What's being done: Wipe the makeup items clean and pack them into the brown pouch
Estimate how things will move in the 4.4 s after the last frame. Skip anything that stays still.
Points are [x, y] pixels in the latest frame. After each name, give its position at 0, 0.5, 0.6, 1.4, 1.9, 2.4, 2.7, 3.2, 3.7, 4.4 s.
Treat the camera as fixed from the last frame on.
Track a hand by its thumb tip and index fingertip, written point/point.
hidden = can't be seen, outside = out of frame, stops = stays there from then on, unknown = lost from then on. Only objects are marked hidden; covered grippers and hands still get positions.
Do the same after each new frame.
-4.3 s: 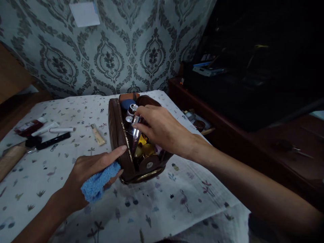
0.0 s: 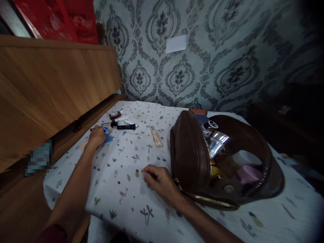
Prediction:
blue cloth: [107, 134] [125, 146] [131, 155] [132, 150] [121, 143] [128, 146] [141, 154] [134, 152] [144, 160] [142, 154]
large beige tube: [90, 140] [118, 143] [127, 148] [143, 159] [140, 158] [141, 159] [140, 157] [140, 159] [134, 159] [136, 161]
left hand: [106, 134]/[105, 131] [122, 148]/[131, 139] [129, 154]/[140, 145] [135, 150]/[137, 149] [128, 136]/[123, 140] [133, 142]/[131, 133] [145, 159]/[149, 151] [139, 150]/[141, 145] [147, 161]/[148, 154] [145, 155]/[144, 149]
right hand: [144, 173]/[144, 180] [146, 170]/[143, 164] [147, 170]/[146, 154] [143, 171]/[146, 166] [145, 171]/[146, 167] [148, 170]/[147, 163] [149, 169]/[147, 162] [148, 166]/[148, 159] [145, 160]/[145, 163] [144, 162]/[149, 160]

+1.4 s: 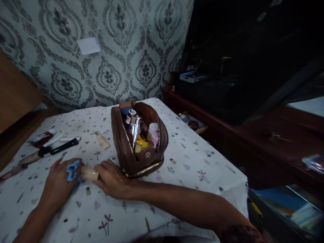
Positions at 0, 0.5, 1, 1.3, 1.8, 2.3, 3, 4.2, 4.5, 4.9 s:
blue cloth: [73, 170] [53, 171] [67, 168] [82, 169] [76, 171] [88, 172] [89, 166] [65, 176] [65, 177] [68, 172]
large beige tube: [83, 173] [78, 175] [80, 175] [73, 175] [73, 177] [60, 184] [72, 181] [69, 178] [72, 177] [72, 176]
left hand: [77, 168]/[82, 165] [61, 157]/[55, 166] [72, 160]/[67, 152] [88, 171]/[92, 160] [80, 165]/[84, 158] [89, 172]/[93, 163] [91, 166]/[91, 160] [65, 162]/[68, 165] [66, 161]/[67, 165] [73, 165]/[73, 164]
right hand: [92, 183]/[94, 176] [95, 181]/[94, 177] [98, 179]/[94, 173] [99, 177]/[94, 172] [93, 175]/[92, 168] [82, 174]/[90, 175] [86, 175]/[97, 168] [90, 171]/[94, 170] [98, 178]/[94, 163] [94, 174]/[97, 167]

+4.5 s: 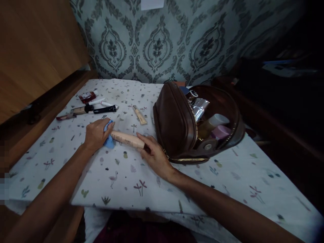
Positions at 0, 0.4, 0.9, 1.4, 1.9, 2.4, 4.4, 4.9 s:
blue cloth: [109, 136] [114, 133] [124, 142] [122, 141] [122, 143] [123, 146] hidden [185, 130]
large beige tube: [125, 139] [127, 139] [132, 141] [131, 140] [132, 142] [133, 143] hidden hidden
left hand: [112, 123]/[110, 127] [120, 129]/[118, 128] [129, 140]/[129, 134] [128, 140]/[128, 134] [128, 142]/[128, 136] [130, 143]/[129, 137] unknown
right hand: [138, 149]/[136, 134] [138, 144]/[138, 138] [139, 143]/[140, 137] [137, 145]/[139, 139] [134, 147]/[140, 144] [136, 144]/[142, 148] unknown

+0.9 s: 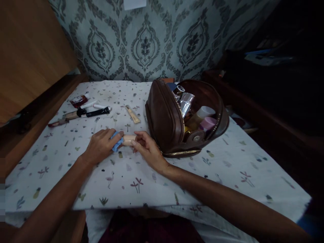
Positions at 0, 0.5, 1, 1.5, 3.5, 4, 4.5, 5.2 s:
blue cloth: [117, 142] [115, 142] [116, 143] [116, 146] hidden [172, 124] [169, 114] [163, 114]
large beige tube: [126, 140] [124, 140] [125, 142] [126, 143] hidden hidden outside [210, 105]
right hand: [131, 142]/[132, 136] [130, 144]/[131, 138] [126, 146]/[133, 143] [128, 142]/[135, 146] unknown

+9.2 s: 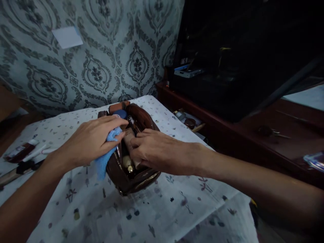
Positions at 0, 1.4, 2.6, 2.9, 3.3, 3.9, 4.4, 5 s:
blue cloth: [106, 153] [99, 159] [104, 162] [101, 165] [101, 166] [103, 181] [76, 190] [60, 174]
purple tube with silver cap: [119, 153] [125, 141] [121, 134] stops
large beige tube: [131, 145] [137, 153] stops
black tube: [37, 165] [37, 165] [37, 165] [37, 165] [37, 165] [37, 165] [37, 165] [49, 163]
brown zippered pouch: [132, 151] [133, 152] [132, 154] [131, 154] [129, 154] [125, 154] stops
left hand: [124, 133]/[128, 125] [102, 137]/[102, 132] [105, 138]/[105, 126] [102, 142]/[101, 128] [100, 144]/[102, 131] [98, 159]/[102, 143] [68, 172]/[75, 157] [47, 168]/[48, 161]
right hand: [140, 159]/[141, 164] [119, 128]/[121, 127] [118, 119]/[113, 116] [123, 117]/[116, 115] [122, 120]/[116, 121] [140, 156]/[142, 156] [121, 155]/[137, 158] [65, 209]/[63, 216]

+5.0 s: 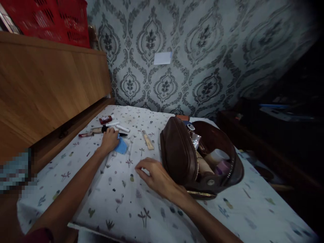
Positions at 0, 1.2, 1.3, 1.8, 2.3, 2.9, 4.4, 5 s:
blue cloth: [121, 145] [130, 151] [131, 153] [125, 146] [135, 156] [119, 143] [120, 144] [126, 148]
black tube: [119, 134] [139, 140] [140, 141] [134, 140] [137, 138] [128, 148] [130, 146] [134, 141]
left hand: [118, 137]/[118, 133] [135, 139]/[130, 145] [135, 139]/[129, 144] [130, 135]/[125, 140] [141, 144]/[135, 144] [123, 132]/[118, 134] [126, 133]/[122, 137] [133, 145]/[135, 140]
right hand: [137, 170]/[134, 173] [136, 156]/[137, 143] [136, 156]/[137, 142] [135, 158]/[134, 144] [137, 161]/[138, 142] [131, 160]/[131, 152] [130, 160]/[130, 155] [133, 157]/[132, 155]

